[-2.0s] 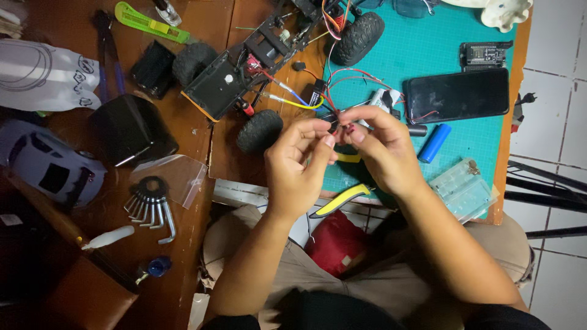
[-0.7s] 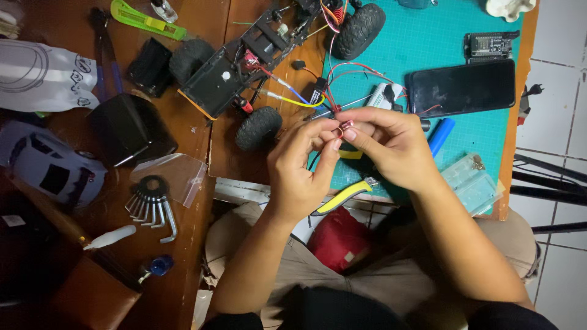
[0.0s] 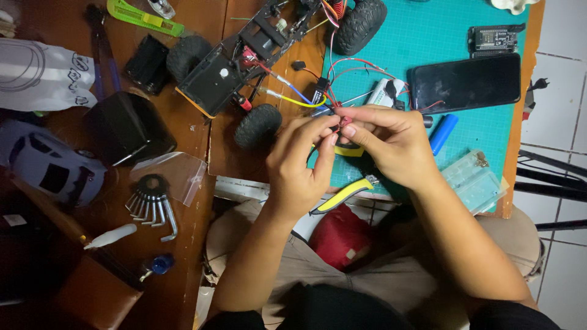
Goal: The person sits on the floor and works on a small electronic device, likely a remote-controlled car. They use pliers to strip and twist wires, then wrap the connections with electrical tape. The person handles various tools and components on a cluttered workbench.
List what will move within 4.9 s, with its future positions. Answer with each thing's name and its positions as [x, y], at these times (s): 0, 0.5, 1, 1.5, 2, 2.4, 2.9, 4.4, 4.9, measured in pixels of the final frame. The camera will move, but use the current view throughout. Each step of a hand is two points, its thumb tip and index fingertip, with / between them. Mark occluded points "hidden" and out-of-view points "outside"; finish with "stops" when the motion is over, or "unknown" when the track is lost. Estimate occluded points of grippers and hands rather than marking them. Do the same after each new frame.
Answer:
red plug connector with red and black leads: [345, 121] [345, 120] [350, 123] [358, 125] [360, 126] [352, 113] [343, 120] [369, 104] [366, 106]
thin black wire with red tip: [313, 154] [313, 154] [311, 154] [319, 152] [324, 148] [306, 152] [312, 155] [292, 147] [293, 147]
left hand: [331, 132]/[332, 115] [330, 134]/[332, 115] [328, 134]/[328, 114] [336, 137]/[338, 119] [337, 134]/[338, 118] [325, 130]/[318, 104] [331, 134]/[326, 114] [305, 126]/[297, 109] [309, 128]/[301, 107]
right hand: [346, 131]/[339, 109] [346, 131]/[339, 108] [349, 131]/[343, 117] [347, 129]/[346, 125] [347, 129]/[345, 123] [353, 122]/[350, 106] [346, 126]/[342, 112] [369, 110]/[365, 95] [367, 113]/[361, 100]

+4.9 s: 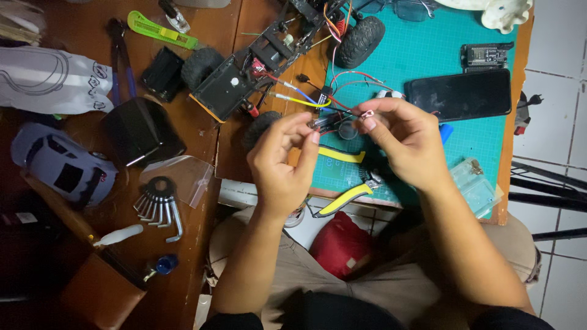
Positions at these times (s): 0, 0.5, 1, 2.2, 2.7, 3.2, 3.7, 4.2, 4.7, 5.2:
red plug connector with red and black leads: [367, 115] [357, 121] [360, 131] [349, 129] [360, 127] [364, 132] [358, 138] [367, 136] [374, 142] [371, 149]
thin black wire with red tip: [298, 151] [308, 155] [312, 155] [310, 150] [309, 153] [318, 163] [312, 166] [325, 163] [331, 179] [332, 176]
left hand: [314, 134]/[306, 114] [327, 140]/[323, 118] [334, 147]/[327, 130] [324, 143]/[323, 130] [328, 140]/[327, 131] [341, 152]/[337, 144] [333, 150]/[327, 143] [342, 152]/[339, 149] [343, 157]/[350, 164] [346, 168]/[343, 170]
right hand: [368, 121]/[363, 109] [357, 129]/[350, 116] [347, 140]/[346, 131] [352, 135]/[346, 122] [350, 137]/[345, 124] [353, 135]/[354, 134] [344, 142]/[341, 139] [354, 140]/[351, 139] [361, 148]/[358, 146] [355, 156]/[355, 154]

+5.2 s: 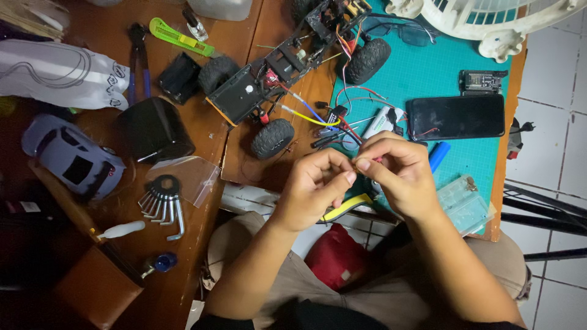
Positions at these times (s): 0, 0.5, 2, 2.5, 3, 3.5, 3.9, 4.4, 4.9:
red plug connector with red and black leads: [376, 159] [376, 163] [365, 154] [365, 155] [366, 156] [363, 158] [359, 159] [357, 161] [354, 163]
thin black wire with red tip: [338, 183] [336, 179] [332, 205] [331, 207] [331, 208] [331, 210] [332, 196] [334, 181] [333, 181]
left hand: [352, 176]/[349, 178] [352, 176]/[347, 172] [340, 177]/[349, 178] [340, 177]/[350, 178] [340, 175]/[350, 177] [343, 177]/[348, 171] [345, 173]/[344, 167] [341, 171]/[340, 166] [340, 169]/[335, 163]
right hand: [361, 165]/[361, 164] [362, 168]/[361, 166] [366, 161]/[362, 147] [367, 162]/[360, 148] [365, 163]/[360, 148] [363, 164]/[359, 151] [360, 165]/[357, 151] [358, 168]/[354, 153] [354, 171]/[350, 154]

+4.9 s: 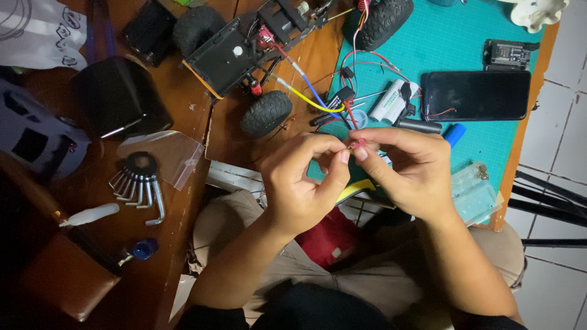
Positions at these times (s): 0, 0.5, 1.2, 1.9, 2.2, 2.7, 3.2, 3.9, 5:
thin black wire with red tip: [336, 165] [332, 167] [328, 174] [328, 176] [329, 175] [336, 156] [335, 156] [342, 151] [338, 155]
left hand: [344, 152]/[339, 144] [341, 151]/[336, 146] [345, 152]/[340, 147] [346, 155]/[343, 149] [347, 154]/[343, 148] [342, 146]/[339, 141] [343, 147]/[342, 137] [349, 149]/[347, 124] [349, 152]/[353, 129]
right hand: [358, 152]/[356, 132] [354, 156]/[354, 138] [355, 154]/[355, 141] [353, 156]/[359, 144] [354, 154]/[359, 140] [360, 149]/[359, 138] [360, 147]/[360, 131] [359, 141]/[361, 124] [358, 146]/[366, 135]

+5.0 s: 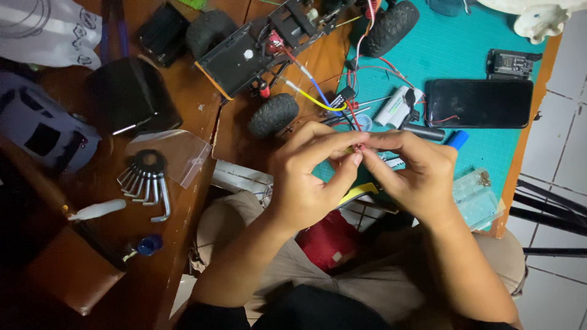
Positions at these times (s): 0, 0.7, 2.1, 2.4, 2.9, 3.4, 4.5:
red plug connector with red and black leads: [360, 147] [366, 152] [364, 145] [376, 138] [359, 104] stops
thin black wire with red tip: [345, 158] [344, 165] [322, 219] [348, 150] [346, 144] [370, 215] [358, 257]
left hand: [356, 155]/[361, 133] [351, 162]/[347, 147] [355, 151]/[347, 139] [351, 151]/[344, 138] [349, 148]/[351, 123] [367, 216]/[364, 207] [308, 238]/[312, 239]
right hand: [364, 150]/[372, 139] [363, 152]/[366, 143] [363, 148]/[367, 136] [367, 147]/[367, 134] [357, 173]/[351, 147] [376, 226]/[364, 210] [415, 280]/[406, 270]

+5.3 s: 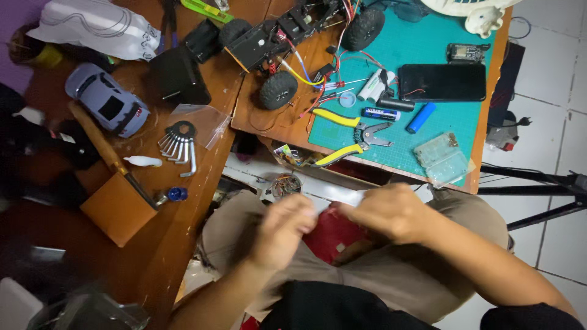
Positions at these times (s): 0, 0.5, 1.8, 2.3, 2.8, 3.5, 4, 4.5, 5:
red plug connector with red and black leads: [331, 86] [331, 86] [331, 86] [331, 86] [331, 86] [331, 86] [331, 86] [326, 105] [337, 111]
thin black wire with red tip: [328, 207] [337, 153] [336, 171] [338, 175] [315, 161] [333, 163] [289, 140] [279, 118] [307, 100]
left hand: [304, 211]/[309, 215] [325, 156]/[324, 133] [330, 170]/[329, 166] [332, 169]/[330, 168] [286, 142]/[293, 145] [324, 164]/[324, 163] [287, 140]/[290, 141] [284, 122]/[288, 122] [306, 101]/[307, 92]
right hand: [364, 222]/[345, 204] [353, 148]/[347, 161] [340, 182]/[333, 179] [344, 182]/[355, 177] [342, 179]/[354, 178] [346, 159]/[348, 164] [320, 125]/[309, 103] [322, 106]/[321, 98] [337, 107]/[336, 99]

